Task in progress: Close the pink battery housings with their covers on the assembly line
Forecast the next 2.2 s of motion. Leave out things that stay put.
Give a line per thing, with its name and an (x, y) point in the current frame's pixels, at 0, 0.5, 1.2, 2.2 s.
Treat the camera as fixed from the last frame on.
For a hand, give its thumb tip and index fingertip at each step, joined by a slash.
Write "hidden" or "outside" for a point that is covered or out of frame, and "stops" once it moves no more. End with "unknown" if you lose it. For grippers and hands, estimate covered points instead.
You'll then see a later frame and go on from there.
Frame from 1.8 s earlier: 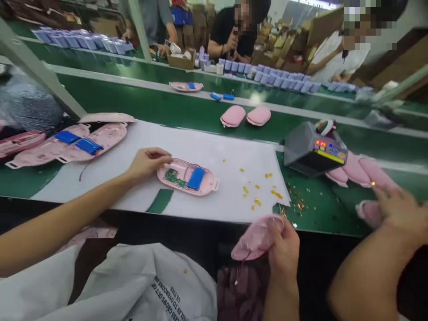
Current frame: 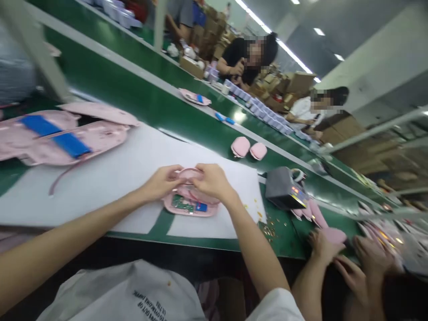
pink oval cover: (191, 185) (208, 182) (199, 181) (188, 181)
left hand: (193, 181)/(187, 180) (191, 179)/(190, 172) (190, 178)/(190, 174) (183, 178)/(187, 174)
right hand: (193, 179)/(198, 180) (310, 206)/(287, 204) (218, 173)/(216, 175) (191, 176)/(193, 180)

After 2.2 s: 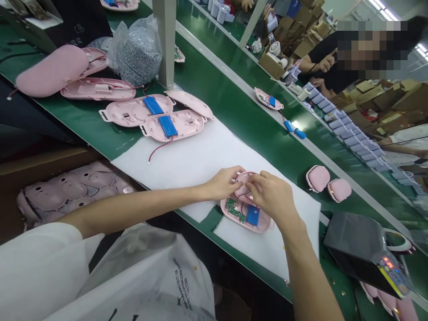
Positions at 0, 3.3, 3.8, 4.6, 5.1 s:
pink oval cover: (247, 188) (303, 162) stops
pink housing with blue battery: (178, 54) (231, 209) (232, 200) (227, 204) (226, 205)
pink oval cover: hidden hidden hidden (263, 209) (254, 200)
left hand: (243, 183)/(248, 180) (230, 213)/(240, 187) (220, 206)/(224, 193) (229, 185)/(226, 189) (213, 181)/(219, 186)

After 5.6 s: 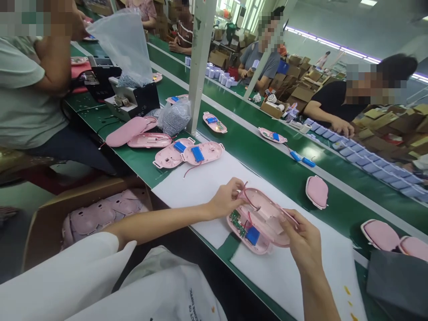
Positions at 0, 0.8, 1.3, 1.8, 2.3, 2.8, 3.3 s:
pink oval cover: (265, 216) (253, 213) (261, 206) (261, 208) (263, 210) (257, 209) (252, 206)
right hand: (279, 215)/(276, 214) (250, 199)/(251, 195) unknown

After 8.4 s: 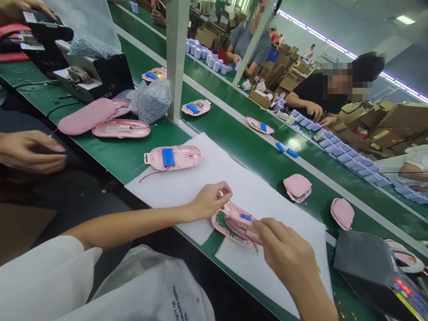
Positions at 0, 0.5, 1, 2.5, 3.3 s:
pink oval cover: (245, 225) (251, 213) (247, 208) (227, 202) (240, 208)
left hand: (231, 196)/(230, 199) (240, 206)/(239, 207) (236, 201)/(232, 186) (242, 203)/(235, 199) (228, 202)/(234, 202)
right hand: (268, 226)/(256, 223) (268, 209)/(263, 207) (240, 197)/(241, 199) outside (239, 195)/(241, 199)

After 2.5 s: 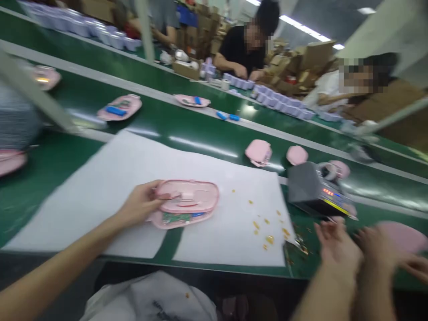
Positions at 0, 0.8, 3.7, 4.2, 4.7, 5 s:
pink oval cover: (187, 196) (187, 198) (217, 143) stops
pink housing with blue battery: (120, 108) (120, 108) (180, 185) (176, 229) (183, 218) (187, 221)
pink oval cover: (10, 161) (10, 161) outside (188, 190) (218, 200) (205, 195)
left hand: (174, 199)/(170, 197) (159, 205)/(168, 202) outside (146, 173)/(158, 161) (168, 195)/(179, 196) (173, 197)/(172, 197)
right hand: (354, 224)/(342, 236) (174, 190)/(178, 193) (171, 164)/(168, 162) (178, 200)/(184, 185) (218, 199)/(216, 200) (202, 192)/(198, 195)

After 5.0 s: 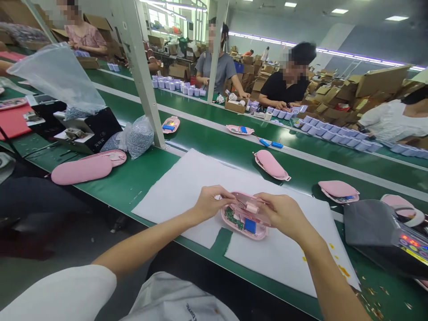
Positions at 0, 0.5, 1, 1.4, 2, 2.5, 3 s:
pink oval cover: (252, 208) (250, 213) (246, 212) (246, 213) (253, 208) (255, 204) (241, 202)
left hand: (236, 199)/(233, 200) (236, 200)/(232, 203) (238, 208)/(230, 194) (238, 206)/(232, 195) (250, 201)/(244, 197) (246, 197)/(243, 194) (236, 196)/(237, 195)
right hand: (259, 201)/(253, 204) (250, 203)/(250, 209) (239, 200)/(240, 203) (242, 199)/(241, 200) outside/(401, 263) (351, 231)/(347, 237) (239, 194)/(242, 200)

